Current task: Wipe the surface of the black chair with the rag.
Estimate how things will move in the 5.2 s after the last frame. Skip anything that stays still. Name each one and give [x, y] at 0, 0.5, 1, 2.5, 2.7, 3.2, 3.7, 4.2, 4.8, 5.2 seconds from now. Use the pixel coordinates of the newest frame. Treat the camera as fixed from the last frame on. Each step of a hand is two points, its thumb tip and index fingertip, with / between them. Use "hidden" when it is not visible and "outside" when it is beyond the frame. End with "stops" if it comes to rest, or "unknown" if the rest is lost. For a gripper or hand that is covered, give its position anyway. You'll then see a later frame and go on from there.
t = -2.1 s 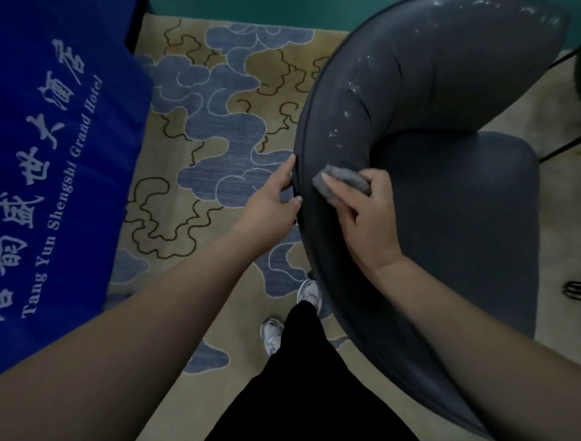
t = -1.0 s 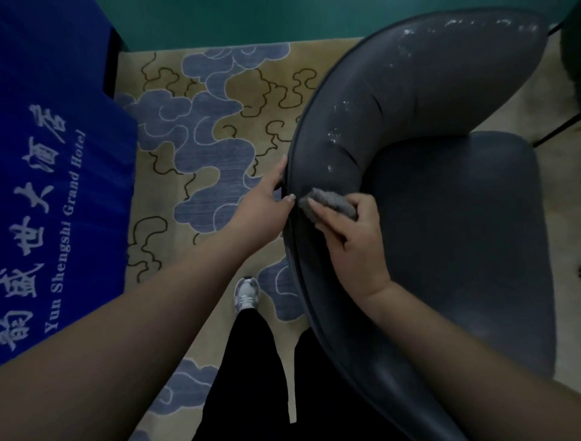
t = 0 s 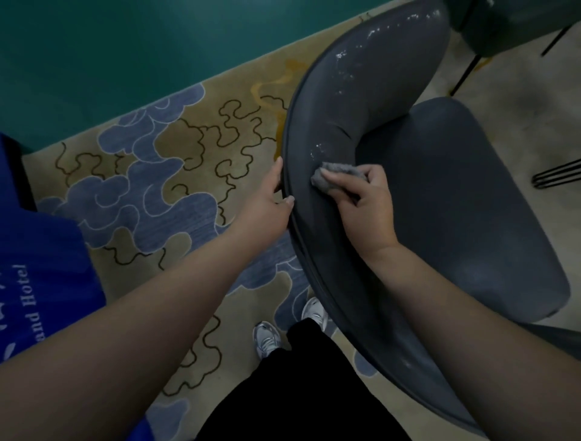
small gray rag: [338, 176] [332, 159] [330, 146] [349, 79] [358, 64] [359, 64] [353, 60] [380, 33] [392, 26] [407, 22]
left hand: [292, 197]/[282, 154] [291, 174]/[282, 132] [292, 163]/[284, 123] [314, 92]/[318, 51] [318, 81]/[325, 43] [324, 64]/[338, 36] [331, 44]/[348, 32] [354, 35]/[375, 19] [377, 23]/outside [393, 17]/outside
right hand: [329, 188]/[325, 170] [324, 169]/[322, 152] [321, 161]/[319, 140] [338, 88]/[342, 69] [345, 76]/[350, 56] [345, 77]/[351, 53] [340, 74]/[340, 51] [367, 40]/[374, 22] [379, 35]/[388, 14] [393, 29]/[403, 9]

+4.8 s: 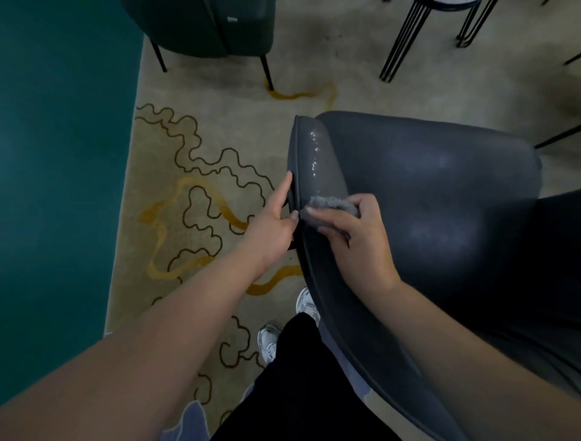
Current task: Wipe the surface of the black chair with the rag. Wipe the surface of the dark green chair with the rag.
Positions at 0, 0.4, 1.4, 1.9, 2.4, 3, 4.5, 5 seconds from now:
small gray rag: [329, 209] [326, 187] [324, 139] [324, 134] [325, 145] [323, 147] [229, 42] outside
left hand: [298, 210]/[292, 166] [293, 183]/[288, 144] [295, 158]/[295, 123] [296, 156]/[295, 120] [295, 158]/[295, 121] [295, 162]/[292, 130] [106, 52]/[111, 16] outside
right hand: [324, 225]/[313, 206] [320, 202]/[311, 182] [317, 152]/[312, 131] [319, 142]/[317, 117] [317, 161]/[312, 134] [316, 165]/[311, 136] [220, 38]/[229, 23] outside

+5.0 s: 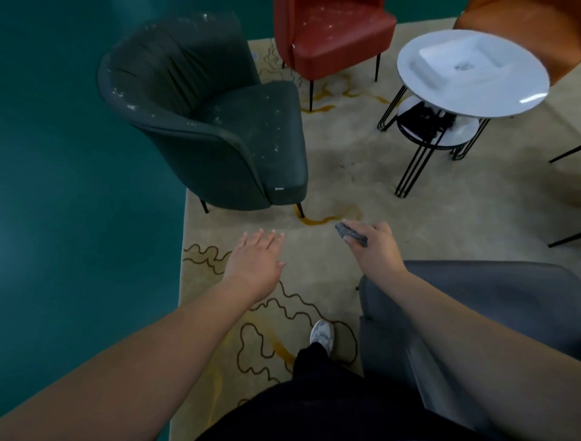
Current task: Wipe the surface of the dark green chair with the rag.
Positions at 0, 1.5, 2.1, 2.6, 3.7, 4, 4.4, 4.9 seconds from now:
small gray rag: [351, 235] [352, 65] [300, 39] [249, 54] [240, 151] [251, 148] [246, 149] [246, 155]
left hand: [284, 254]/[281, 225] [307, 91]/[296, 83] [283, 81]/[266, 77] [258, 99]/[240, 107] [266, 161]/[257, 171] [269, 161]/[259, 170] stops
right hand: [348, 233]/[346, 218] [349, 64]/[344, 61] [297, 39]/[290, 39] [250, 54]/[240, 57] [244, 151]/[233, 153] [255, 148]/[246, 151] [251, 148]/[246, 153] [250, 154]/[243, 158]

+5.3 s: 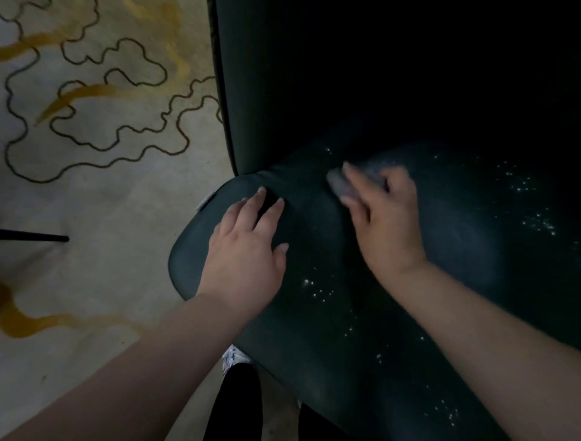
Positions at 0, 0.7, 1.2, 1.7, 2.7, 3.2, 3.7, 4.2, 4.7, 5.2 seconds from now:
small gray rag: [354, 180] [339, 170] [345, 233] [348, 267] [346, 257] [329, 209] [391, 260] [397, 280] [421, 301] [435, 345]
left hand: [284, 243]/[276, 195] [293, 224]/[288, 178] [283, 252]/[282, 207] [274, 284]/[271, 235] [267, 287]/[267, 239] [270, 280]/[271, 234] [315, 293]/[324, 249] [339, 285]/[346, 240] [335, 306]/[346, 262] [325, 313]/[345, 275]
right hand: [350, 198]/[348, 163] [331, 186]/[324, 163] [343, 253]/[332, 220] [346, 285]/[341, 250] [340, 271]/[345, 240] [324, 223]/[327, 191] [380, 278]/[392, 243] [388, 296]/[397, 262] [416, 316]/[423, 284] [415, 356]/[447, 331]

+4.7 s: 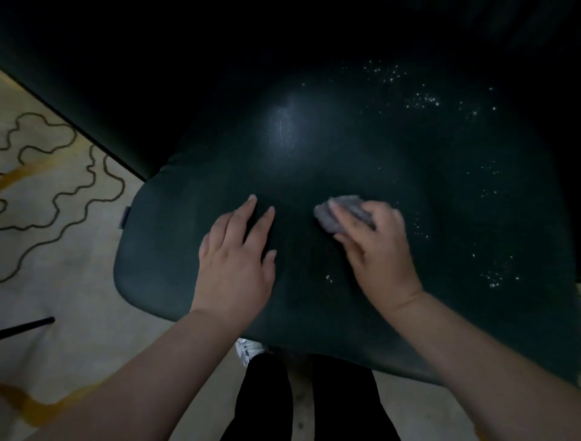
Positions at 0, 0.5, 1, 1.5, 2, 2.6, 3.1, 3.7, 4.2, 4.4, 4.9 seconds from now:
small gray rag: [343, 214] [374, 246] [343, 255] [354, 257] [435, 278] [471, 284] [499, 269] [501, 254] [493, 247] [472, 230] [387, 196]
left hand: [269, 252]/[265, 210] [268, 263]/[269, 222] [267, 255]/[270, 218] [304, 258]/[309, 217] [344, 257]/[344, 214] [361, 248]/[356, 202] [372, 242]/[368, 195] [372, 232]/[369, 186] [364, 234]/[365, 189] [365, 234]/[363, 189] [350, 227]/[344, 183]
right hand: [346, 229]/[337, 198] [364, 264]/[376, 229] [329, 276]/[350, 237] [345, 273]/[343, 246] [420, 288]/[443, 261] [447, 293]/[483, 268] [487, 278]/[510, 253] [488, 257]/[515, 237] [481, 253]/[507, 227] [457, 237]/[485, 214] [378, 213]/[392, 178]

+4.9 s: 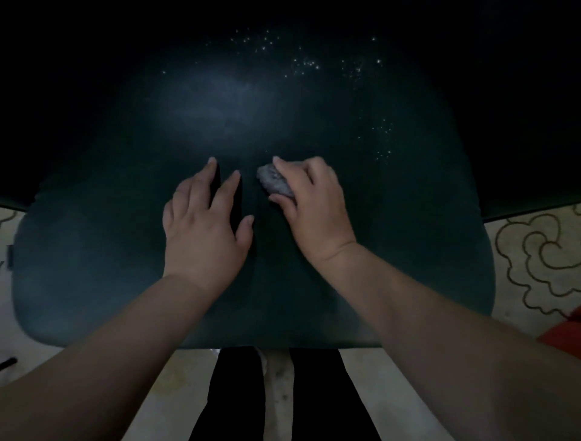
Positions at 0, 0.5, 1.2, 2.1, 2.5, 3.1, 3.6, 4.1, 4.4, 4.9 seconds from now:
small gray rag: [281, 178] [297, 153] [321, 155] [362, 108] [354, 95] [383, 57] [345, 79] [309, 69] [260, 64] [253, 65]
left hand: [248, 218]/[232, 174] [239, 215]/[222, 171] [265, 194]/[253, 149] [281, 152]/[264, 107] [283, 146]/[266, 102] [281, 138]/[264, 100] [265, 131]/[251, 100] [221, 141]/[205, 115] [202, 145]/[183, 118] [188, 148]/[158, 109]
right hand: [277, 197]/[281, 159] [296, 170]/[303, 133] [317, 170]/[324, 133] [358, 123]/[368, 83] [351, 113]/[359, 70] [379, 71]/[395, 29] [340, 98]/[344, 56] [306, 89]/[300, 48] [263, 83]/[254, 36] [260, 86]/[247, 39]

